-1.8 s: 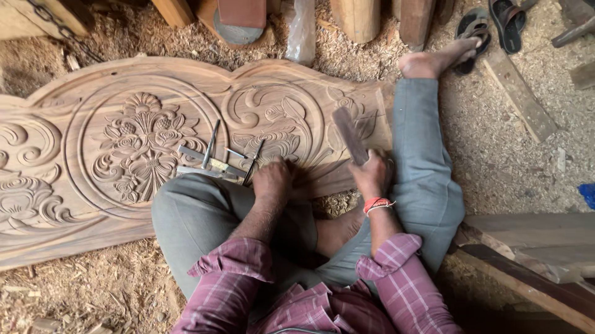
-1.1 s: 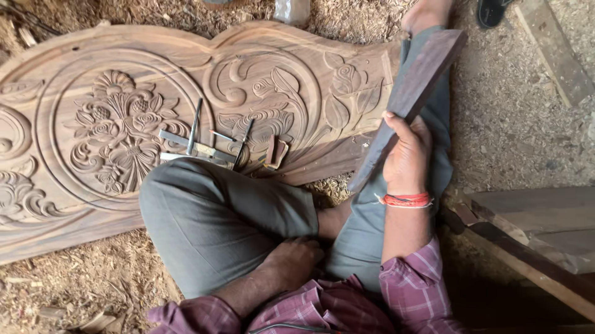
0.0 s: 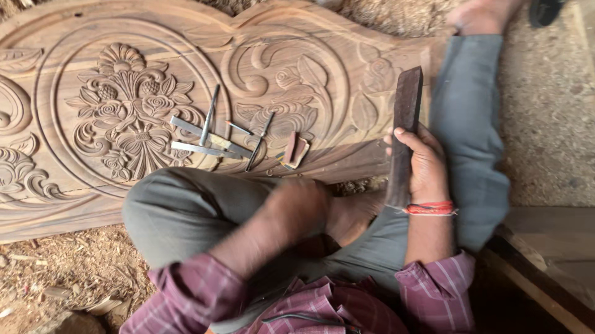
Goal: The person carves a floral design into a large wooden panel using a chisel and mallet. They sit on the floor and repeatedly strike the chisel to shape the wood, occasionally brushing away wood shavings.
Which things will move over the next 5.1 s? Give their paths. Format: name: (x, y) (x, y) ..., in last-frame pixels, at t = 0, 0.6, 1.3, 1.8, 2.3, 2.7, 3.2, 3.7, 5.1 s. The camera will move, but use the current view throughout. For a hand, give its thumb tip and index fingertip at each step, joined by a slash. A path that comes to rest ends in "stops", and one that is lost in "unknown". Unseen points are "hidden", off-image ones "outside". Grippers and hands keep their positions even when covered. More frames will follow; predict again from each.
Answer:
dark wooden bar mallet: (404, 137) (388, 124) (394, 121) (392, 122) (389, 121) (390, 121) (391, 121) (392, 120) (372, 107)
thin steel carving chisel: (260, 141) (265, 136) (275, 97) (270, 83) (277, 96) (284, 104) (285, 104) (296, 112) (324, 116)
left hand: (311, 209)/(308, 206) (259, 134)/(258, 137) (278, 108)/(272, 94) (278, 94)/(272, 88) (280, 106)/(278, 101) (286, 120)/(278, 115) (280, 117)/(278, 112) (294, 124)/(295, 115) (327, 104)/(332, 114)
right hand: (399, 131)/(397, 123) (389, 128)/(382, 122) (385, 129)/(386, 127) (384, 134)/(383, 131) (380, 134)/(381, 131) (380, 134)/(380, 130) (382, 133)/(382, 131) (383, 132)/(381, 128) (357, 118)/(364, 113)

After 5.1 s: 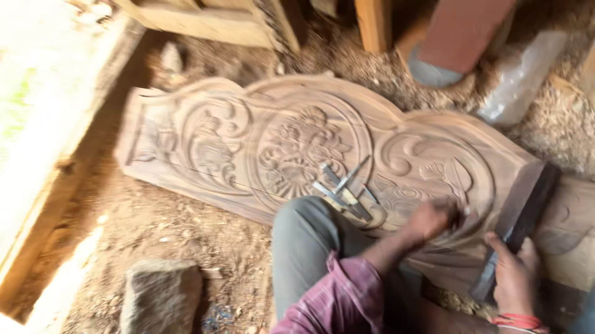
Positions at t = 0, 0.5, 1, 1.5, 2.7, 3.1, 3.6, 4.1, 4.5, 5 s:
dark wooden bar mallet: (514, 230) (500, 209) (513, 224) (519, 240) (584, 252) outside (589, 259) (590, 274) (584, 273) (551, 268)
thin steel carving chisel: (452, 215) (468, 221) (473, 203) (476, 196) (515, 200) (513, 209) (507, 202) stops
left hand: (459, 205)/(461, 217) (478, 222)/(479, 222) (484, 208)/(485, 202) (511, 208)/(504, 196) (547, 210)/(540, 213) (542, 227)/(535, 227) (535, 215)/(527, 219) (537, 213)/(530, 217) (539, 211)/(527, 216) (542, 213)/(538, 215)
right hand: (490, 233)/(501, 231) (479, 212)/(486, 213) (491, 228)/(498, 228) (501, 249)/(509, 237) (527, 260)/(575, 247) (533, 265)/outside (515, 264)/(584, 265) (508, 272)/(558, 272) (504, 270)/(559, 273) (493, 265)/(525, 265)

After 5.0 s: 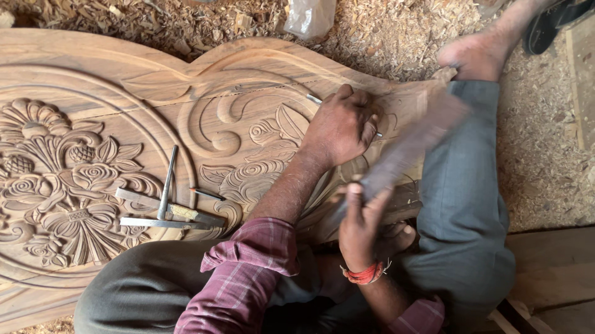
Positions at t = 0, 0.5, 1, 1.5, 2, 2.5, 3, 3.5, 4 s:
dark wooden bar mallet: (392, 165) (380, 160) (392, 161) (390, 168) (370, 155) (385, 157) (397, 164) (389, 163) (367, 156)
thin steel carving chisel: (345, 115) (340, 114) (337, 115) (335, 116) (334, 113) (334, 112) stops
left hand: (376, 119)/(372, 118) (372, 116)/(366, 113) (367, 118)/(360, 119) (364, 119)/(361, 118) (365, 115)/(360, 113) (364, 115)/(356, 113) (364, 114)/(355, 112) (364, 112)/(356, 111) (364, 109)/(355, 106)
right hand: (354, 186)/(374, 168) (347, 187)/(373, 164) (351, 189)/(374, 170) (350, 189)/(379, 170) (345, 182)/(372, 158) (354, 183)/(380, 161) (360, 182)/(388, 163) (344, 183)/(365, 164) (346, 179)/(357, 161)

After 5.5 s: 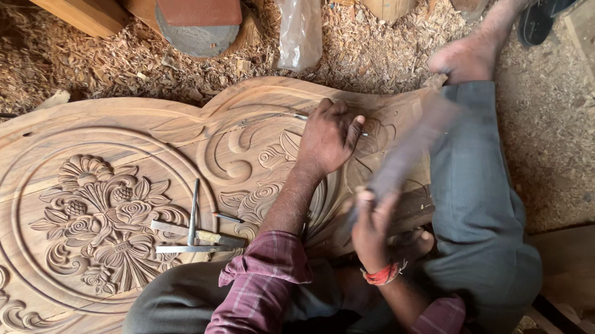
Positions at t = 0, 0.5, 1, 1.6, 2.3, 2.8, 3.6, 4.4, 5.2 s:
dark wooden bar mallet: (402, 164) (373, 165) (391, 164) (403, 167) (408, 163) (401, 163) (426, 154) (413, 146) (415, 148)
thin steel carving chisel: (332, 125) (329, 124) (329, 124) (328, 124) (327, 123) (322, 118) stops
right hand: (362, 193)/(378, 171) (358, 192)/(371, 168) (368, 194)/(382, 172) (368, 194)/(389, 169) (378, 193)/(396, 171) (379, 188)/(390, 167) (378, 183)/(415, 159) (379, 172)/(404, 151) (362, 176)/(394, 156)

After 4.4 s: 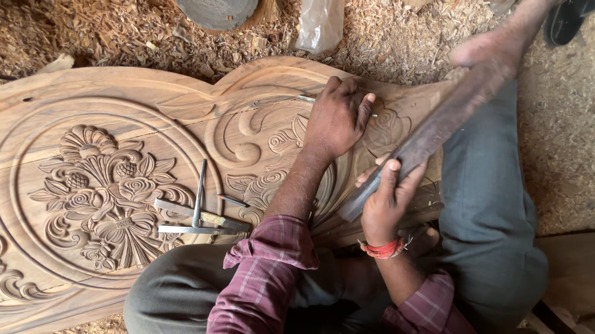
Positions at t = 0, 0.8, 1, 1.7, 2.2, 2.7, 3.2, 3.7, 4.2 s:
dark wooden bar mallet: (426, 141) (427, 143) (383, 139) (406, 146) (382, 134) (414, 134) (415, 131) (389, 131) (417, 135)
thin steel carving chisel: (337, 106) (336, 106) (335, 106) (336, 105) (333, 103) (324, 98) (334, 102) stops
right hand: (388, 165)/(415, 146) (370, 168)/(405, 150) (349, 172)/(373, 146) (354, 172)/(384, 148) (350, 167)/(372, 146) (368, 164)/(390, 144) (369, 165)/(388, 148) (354, 168)/(373, 153) (367, 165)/(389, 150)

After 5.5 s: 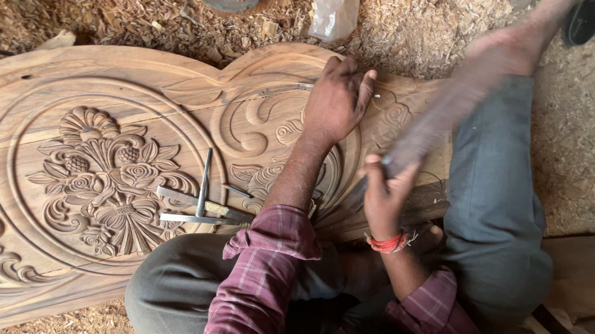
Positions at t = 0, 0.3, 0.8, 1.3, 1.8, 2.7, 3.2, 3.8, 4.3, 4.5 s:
dark wooden bar mallet: (424, 133) (431, 129) (428, 134) (383, 120) (392, 116) (420, 119) (430, 119) (389, 116) (423, 108) (387, 114)
thin steel carving chisel: (339, 90) (339, 89) (338, 88) (335, 87) (332, 85) (331, 83) (329, 82) (326, 80) stops
left hand: (375, 76)/(361, 89) (374, 74)/(360, 87) (373, 71)/(358, 83) (370, 70)/(356, 81) (366, 66)/(354, 79) (365, 62)/(354, 70) (363, 60)/(352, 72) (359, 59)/(350, 73) (358, 54)/(349, 65) (355, 51)/(348, 65)
right hand: (369, 161)/(396, 142) (378, 158)/(402, 142) (375, 158)/(400, 143) (361, 159)/(379, 140) (360, 158)/(376, 141) (372, 156)/(391, 140) (377, 154)/(397, 140) (361, 157)/(376, 139) (382, 153)/(399, 133) (371, 153)/(381, 139)

